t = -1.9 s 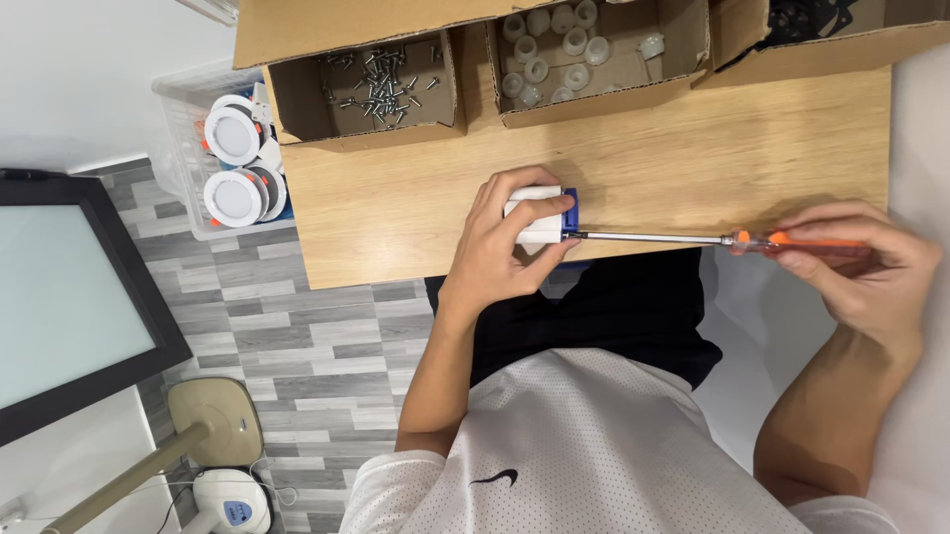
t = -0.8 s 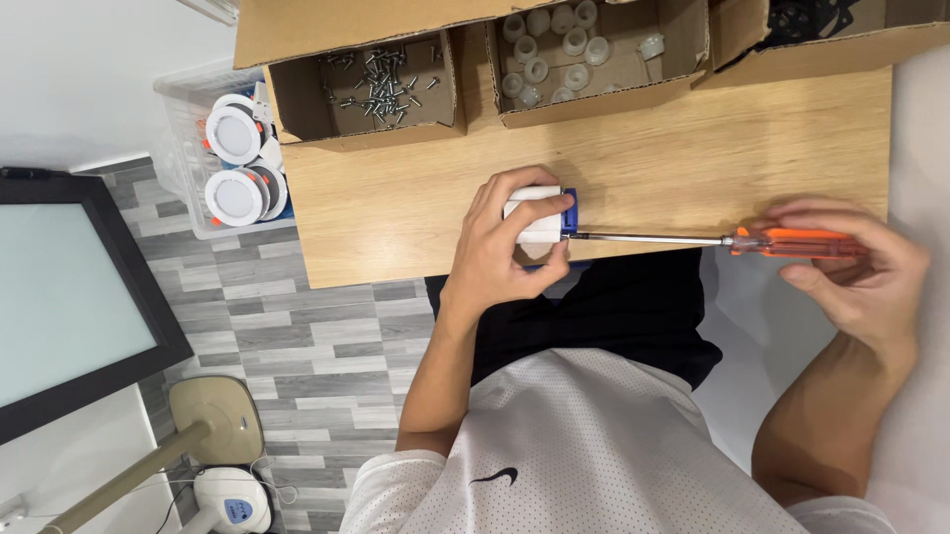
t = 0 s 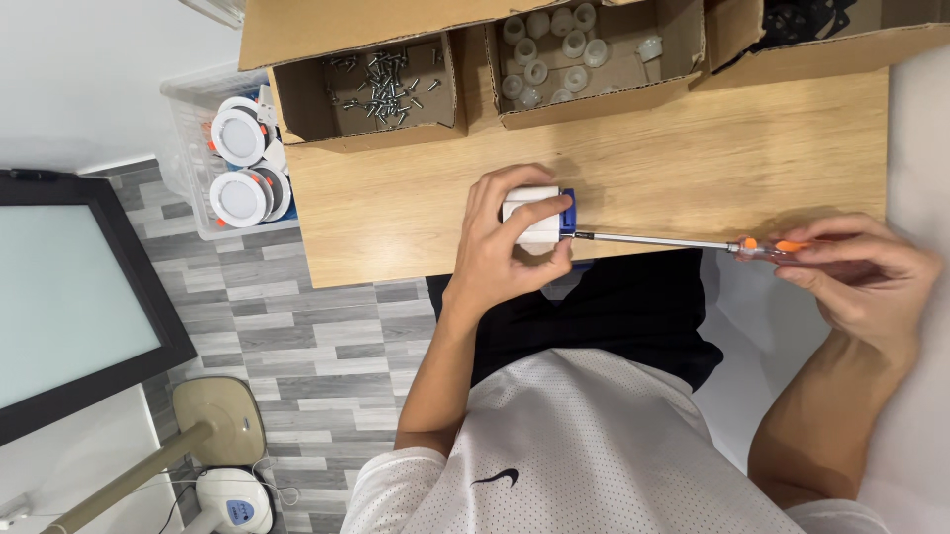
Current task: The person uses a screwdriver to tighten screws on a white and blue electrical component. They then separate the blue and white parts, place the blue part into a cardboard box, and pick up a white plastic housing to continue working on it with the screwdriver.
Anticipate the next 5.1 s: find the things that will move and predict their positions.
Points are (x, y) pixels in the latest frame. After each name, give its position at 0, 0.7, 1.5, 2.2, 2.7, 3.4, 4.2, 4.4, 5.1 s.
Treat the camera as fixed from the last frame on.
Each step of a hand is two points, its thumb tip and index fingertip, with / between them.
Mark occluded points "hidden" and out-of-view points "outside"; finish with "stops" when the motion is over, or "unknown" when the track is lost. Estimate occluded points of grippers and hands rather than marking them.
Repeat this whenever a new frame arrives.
orange-handled screwdriver: (736, 248) (758, 244) (777, 225) (742, 235) (730, 237) (724, 243) stops
small metal screw: (568, 236) (441, 142) hidden hidden hidden hidden hidden hidden hidden
left hand: (569, 241)/(569, 212) (440, 160)/(428, 164) (576, 254)/(551, 199) (565, 245)/(562, 227) (566, 247)/(567, 225) stops
right hand: (774, 280)/(802, 259) (814, 277)/(843, 261) (892, 251)/(886, 227) (838, 246)/(849, 235) (822, 243)/(823, 233) (782, 276)/(810, 249) (783, 251)/(775, 239) (774, 264)/(786, 251) (769, 263)/(793, 249)

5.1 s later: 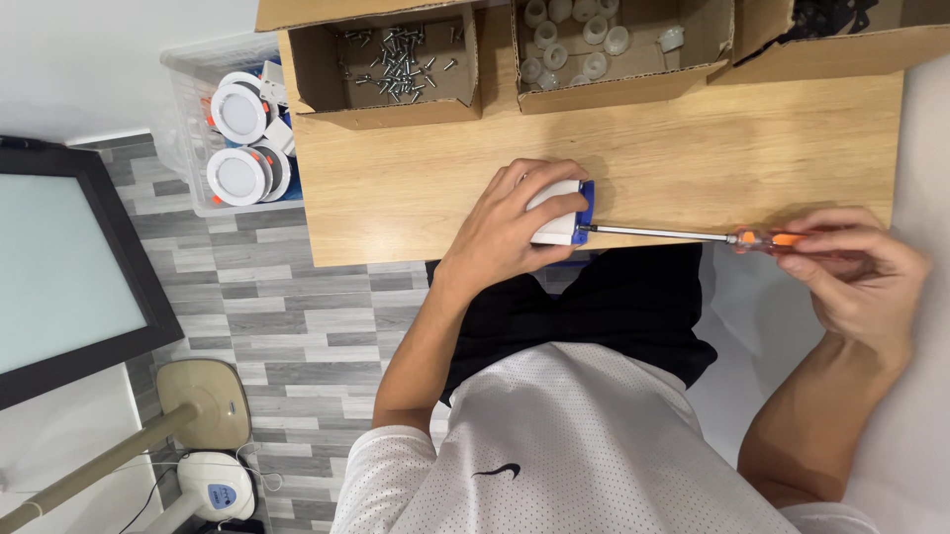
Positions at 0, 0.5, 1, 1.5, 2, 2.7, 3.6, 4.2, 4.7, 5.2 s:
left hand: (579, 235)/(587, 212) (581, 237)/(587, 212) (583, 239)/(586, 211) (585, 240)/(588, 211) (586, 237)/(587, 210) (583, 238)/(586, 210) (587, 239)/(586, 210) (593, 250)/(588, 210) (583, 237)/(588, 210) (585, 236)/(586, 198)
right hand: (779, 261)/(804, 248) (801, 245)/(794, 239) (803, 230)/(785, 239) (783, 268)/(807, 239) (786, 255)/(809, 240) (786, 261)/(805, 247) (784, 270)/(817, 243) (780, 263)/(802, 248) (781, 261)/(798, 240) (799, 243)/(778, 239)

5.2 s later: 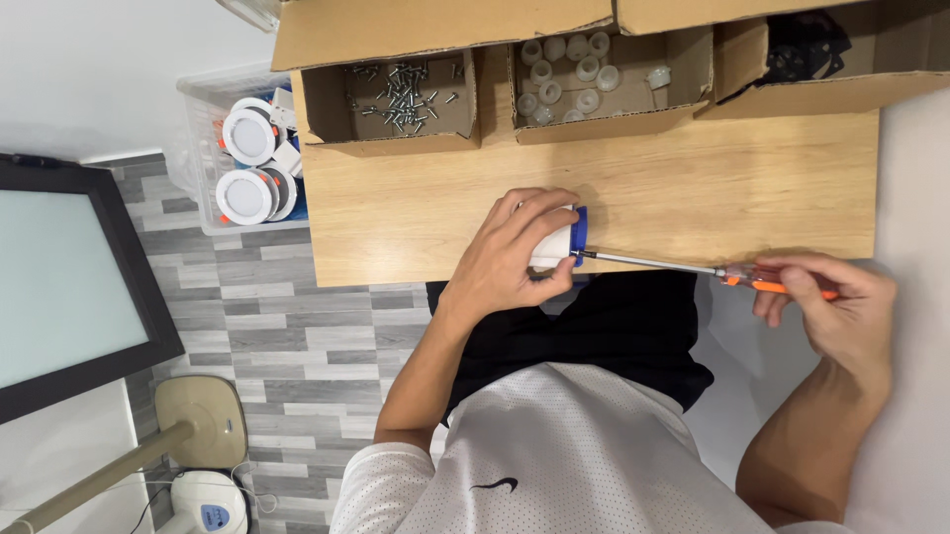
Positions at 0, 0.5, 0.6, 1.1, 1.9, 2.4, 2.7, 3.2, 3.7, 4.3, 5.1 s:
orange-handled screwdriver: (718, 271) (734, 272) (737, 272) (753, 279) (766, 276) (766, 267) (767, 270) (747, 265) (737, 272) (732, 259) (724, 271)
white and blue electrical socket: (554, 236) (555, 239) (554, 239) (551, 241) (551, 241) (557, 245) (558, 252) (563, 264) stops
left hand: (578, 262)/(579, 227) (582, 265)/(583, 225) (586, 270)/(584, 234) (540, 236)/(548, 242) (556, 252)/(533, 214) (592, 294)/(579, 229) (594, 297)/(584, 259) (595, 300)/(590, 280) (591, 303)/(593, 282) stops
right hand: (786, 271)/(766, 267) (777, 309)/(798, 306) (781, 311)/(804, 306) (800, 319)/(826, 319) (804, 338)/(849, 328) (858, 306)/(874, 298) (864, 305)/(879, 296) (842, 294)/(854, 285) (824, 287)/(832, 291) (798, 284)/(799, 274) (800, 281)/(786, 279)

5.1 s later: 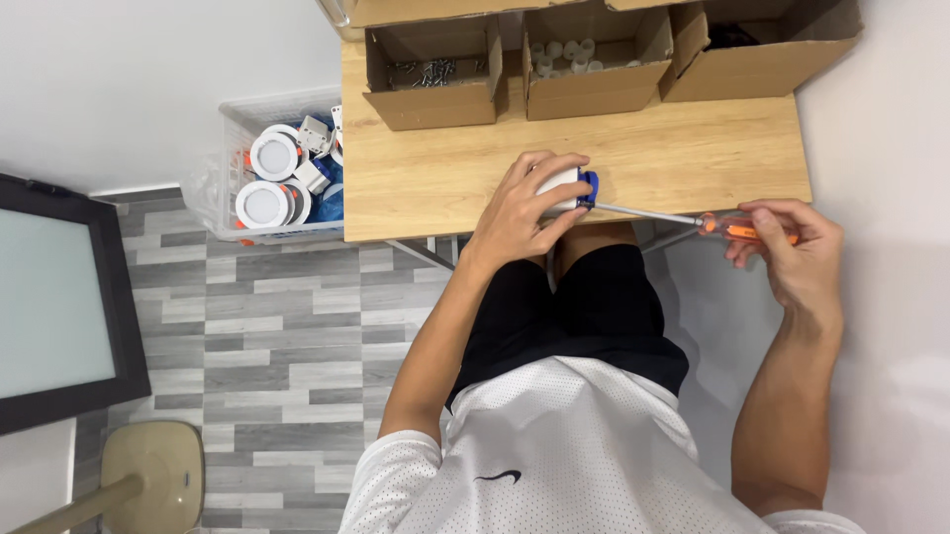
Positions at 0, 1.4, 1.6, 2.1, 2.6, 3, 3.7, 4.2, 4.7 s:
right hand: (758, 218)/(747, 221) (753, 219)/(738, 232) (745, 239)/(748, 227) (753, 220)/(742, 230) (753, 242)/(750, 218) (747, 231)/(755, 216) (750, 233)/(769, 212) (751, 226)/(753, 217) (755, 225)/(750, 225)

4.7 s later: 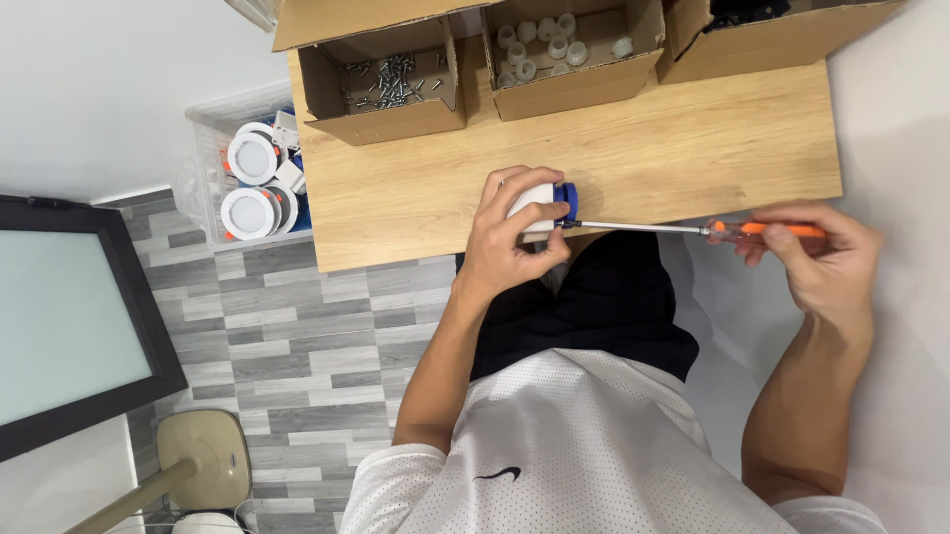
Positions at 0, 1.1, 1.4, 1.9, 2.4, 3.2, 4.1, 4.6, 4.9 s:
orange-handled screwdriver: (705, 230) (723, 228) (729, 227) (727, 221) (740, 216) (724, 227) (711, 226) (703, 228) (702, 228)
left hand: (559, 230)/(568, 220) (572, 218)/(570, 224) (492, 164)/(487, 162) (430, 95)/(411, 98) (575, 229)/(557, 179) (578, 234)/(571, 210) (574, 235)/(579, 218) stops
right hand: (769, 231)/(764, 228) (777, 259)/(800, 254) (782, 263)/(806, 259) (781, 257)/(803, 251) (807, 252)/(833, 241) (812, 245)/(815, 233) (794, 233)/(786, 226) (770, 239)/(768, 230) (759, 259)/(773, 248)

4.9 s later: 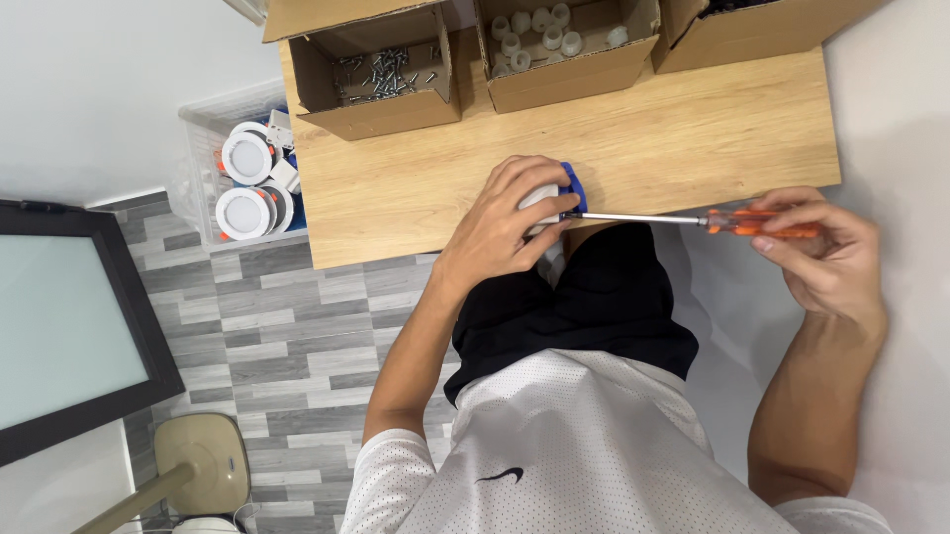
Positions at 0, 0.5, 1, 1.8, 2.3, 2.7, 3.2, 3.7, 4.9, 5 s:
orange-handled screwdriver: (702, 221) (702, 224) (702, 228) (705, 223) (703, 224) (708, 224) (720, 238) (741, 198) (666, 141) (666, 142)
left hand: (572, 226)/(580, 210) (571, 227)/(577, 212) (570, 226)/(581, 214) (564, 224)/(582, 212) (562, 225)/(580, 211) (565, 225)/(574, 215) (574, 224)/(573, 221) (501, 160)/(498, 157) (596, 245)/(590, 174) (594, 248)/(589, 175)
right hand: (760, 251)/(775, 239) (758, 244)/(768, 228) (770, 214)/(753, 222) (770, 226)/(769, 215) (772, 217)/(754, 218) (758, 249)/(774, 238) (776, 267)/(796, 269) (794, 225)/(821, 221) (695, 177)/(716, 141) (690, 178)/(712, 143)

